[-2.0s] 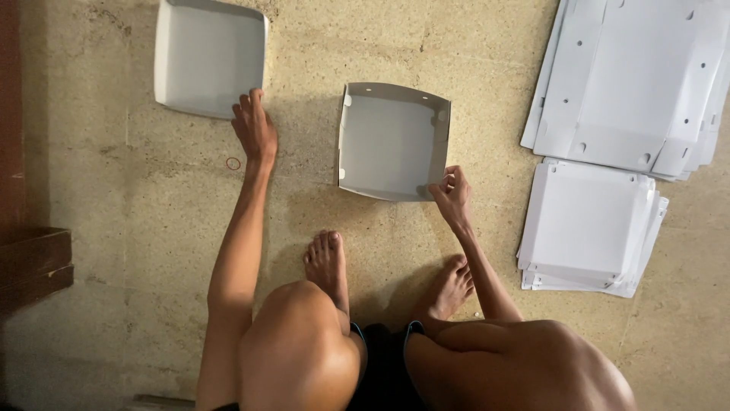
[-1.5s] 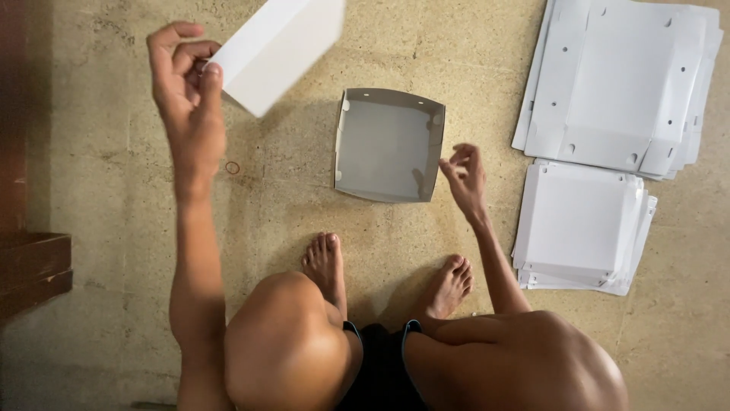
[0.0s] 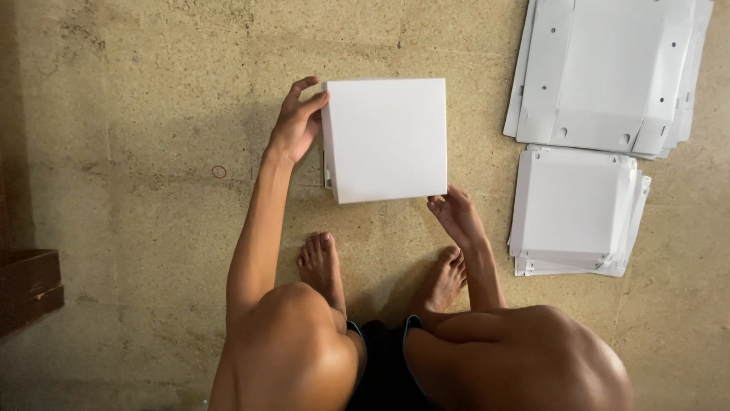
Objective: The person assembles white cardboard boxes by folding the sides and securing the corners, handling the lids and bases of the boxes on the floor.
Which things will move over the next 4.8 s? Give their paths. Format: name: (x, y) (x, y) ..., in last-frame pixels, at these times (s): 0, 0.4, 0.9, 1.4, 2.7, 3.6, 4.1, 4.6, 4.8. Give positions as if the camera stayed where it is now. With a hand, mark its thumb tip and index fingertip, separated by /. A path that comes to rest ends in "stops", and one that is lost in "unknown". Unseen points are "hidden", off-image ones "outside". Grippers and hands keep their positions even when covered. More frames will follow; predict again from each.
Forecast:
white cardboard box lid: (386, 139) (382, 129) (379, 126) (380, 130) (379, 132) (376, 120) (379, 99) (359, 102) (374, 107)
left hand: (326, 94)/(316, 81) (330, 80)/(325, 75) (335, 76)/(326, 73) (330, 148)/(313, 148) (327, 174)/(317, 167) (319, 164)/(320, 153) (350, 171)/(347, 153) (406, 168)/(400, 165) (412, 174)/(407, 165)
right hand: (446, 186)/(440, 187) (438, 178)/(428, 177) (435, 173)/(430, 177) (433, 175)/(426, 183) (426, 179)/(420, 189) (426, 171)/(422, 184) (477, 149)/(448, 150) (408, 172)/(402, 163) (415, 176)/(412, 168)

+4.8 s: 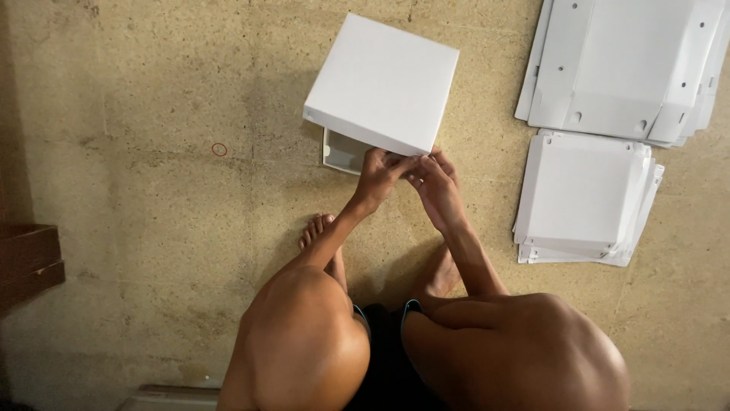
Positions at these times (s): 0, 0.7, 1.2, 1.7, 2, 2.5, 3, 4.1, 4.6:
white cardboard box lid: (383, 83) (390, 96) (381, 108) (382, 112) (385, 112) (384, 112) (384, 112) (385, 109) (394, 126)
deep cardboard box base: (348, 152) (348, 152) (348, 152) (348, 152) hidden hidden hidden (381, 171) (417, 190)
left hand: (421, 156)/(415, 147) (312, 132)/(314, 130) (325, 151)/(317, 148) (326, 160)/(321, 154) (329, 162)/(320, 155) (327, 161)/(322, 157) (330, 160)/(323, 155) (337, 156)/(323, 144) (374, 190)/(339, 158)
right hand: (423, 159)/(421, 150) (428, 171)/(439, 145) (427, 169)/(436, 145) (425, 167)/(433, 159) (427, 167)/(430, 161) (423, 171)/(426, 165) (422, 166)/(424, 161) (424, 166)/(433, 153) (459, 156)/(464, 145)

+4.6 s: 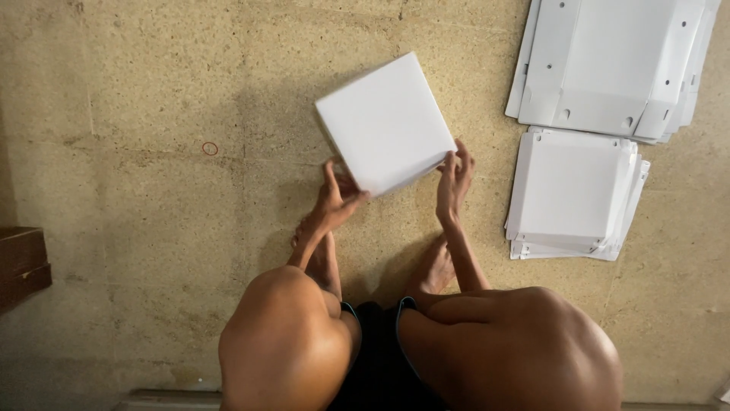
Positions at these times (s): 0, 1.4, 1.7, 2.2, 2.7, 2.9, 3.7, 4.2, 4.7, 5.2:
white cardboard box lid: (387, 123) (401, 145) (399, 148) (400, 149) (374, 116) (349, 56) outside outside stops
deep cardboard box base: (408, 183) (392, 203) hidden hidden hidden hidden outside (722, 99) stops
left hand: (367, 187)/(332, 156) (372, 153)/(348, 114) (369, 152)/(336, 113) (354, 143)/(332, 114) (318, 114)/(309, 87) (276, 52)/(273, 38) outside outside outside (603, 148)/(596, 127)
right hand: (452, 153)/(456, 142) (459, 136)/(466, 113) (456, 155)/(466, 132) (439, 179)/(453, 155) (416, 140)/(433, 108) (390, 81)/(412, 41) outside outside (435, 96)/(437, 86) (491, 183)/(492, 170)

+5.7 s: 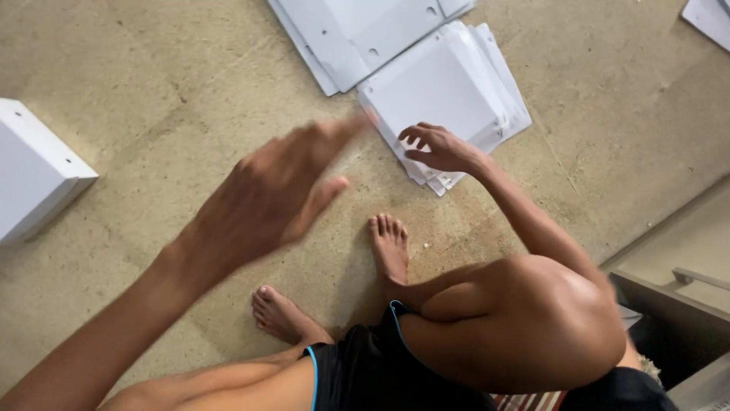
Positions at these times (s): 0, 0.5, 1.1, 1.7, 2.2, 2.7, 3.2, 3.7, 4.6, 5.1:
flat cardboard lid blank: (433, 100) (453, 112) (478, 126) (513, 131) (507, 135) (530, 148) (549, 155) (565, 163) (232, 186) (125, 199)
stack of small white cardboard blanks: (443, 105) (458, 114) (473, 128) (502, 132) (488, 136) (418, 148) stops
left hand: (342, 182)/(363, 120) (393, 148)/(365, 105) (405, 138)/(368, 95) (436, 135)/(422, 92) (423, 133)/(420, 105) (440, 131)/(441, 116) (446, 132)/(456, 118) (415, 122)/(423, 100) (242, 202)/(222, 168) (265, 209)/(246, 168)
right hand: (405, 153)/(400, 141) (454, 143)/(478, 115) (467, 148)/(502, 125) (495, 149)/(531, 140) (487, 155)/(513, 154) (499, 163)/(529, 154) (507, 172)/(533, 156) (518, 186)/(523, 179) (301, 174)/(312, 143) (268, 182)/(280, 159)

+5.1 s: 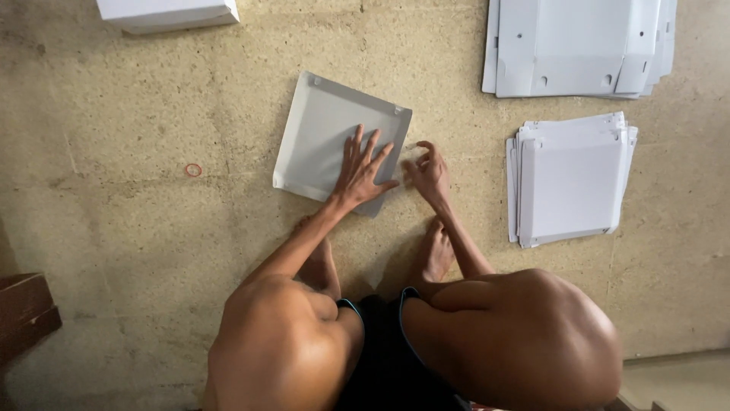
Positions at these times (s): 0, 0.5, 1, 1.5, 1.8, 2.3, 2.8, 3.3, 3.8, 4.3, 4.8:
flat cardboard lid blank: (341, 144) (351, 138) (337, 124) (338, 122) (339, 120) (341, 116) (338, 105) (340, 108) (344, 113) (348, 122) (347, 127)
left hand: (400, 187)/(392, 146) (393, 188)/(400, 152) (405, 179)/(407, 131) (400, 160)/(397, 131) (403, 157)/(398, 147) (396, 161)/(395, 148) (397, 152)/(397, 140) (400, 157)/(397, 147) (401, 162)/(399, 152) (394, 166)/(401, 158) (393, 174)/(398, 166)
right hand: (402, 163)/(418, 144) (419, 137)/(424, 124) (411, 149)/(414, 144) (403, 151)/(405, 148) (407, 157)/(404, 149) (400, 156)/(402, 155) (400, 144)/(400, 144) (395, 151)/(401, 153) (397, 157)/(401, 159) (398, 165)/(403, 167) (396, 172)/(397, 175)

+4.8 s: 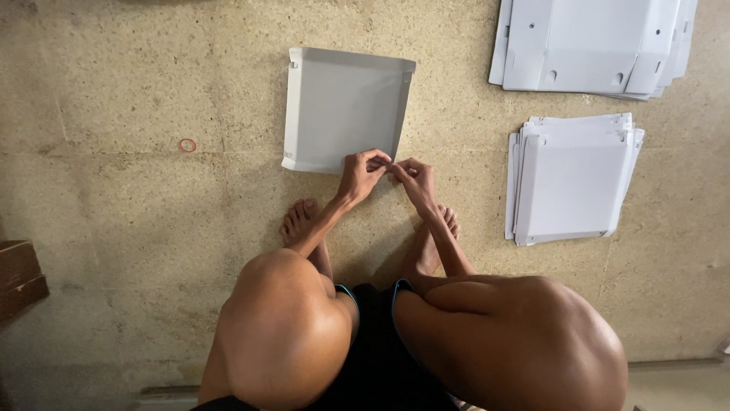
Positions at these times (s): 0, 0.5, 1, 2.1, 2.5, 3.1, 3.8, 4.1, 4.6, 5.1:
flat cardboard lid blank: (347, 112) (345, 121) (345, 121) (355, 137) (358, 140) stops
left hand: (385, 168)/(392, 161) (391, 172)/(396, 167) (388, 168)/(394, 156) (408, 67)/(403, 71) (399, 77)/(400, 72) (407, 99)/(404, 95) (410, 100)/(406, 93) (412, 102)/(407, 94) (407, 105)/(408, 95) (407, 111)/(410, 96)
right hand: (389, 167)/(389, 170) (391, 171)/(392, 172) (393, 171)/(397, 174) (408, 102)/(406, 91) (411, 102)/(409, 87) (408, 96)/(405, 99) (408, 97)/(406, 101) (408, 95)/(409, 101) (409, 94)/(406, 100) (410, 103)/(410, 98)

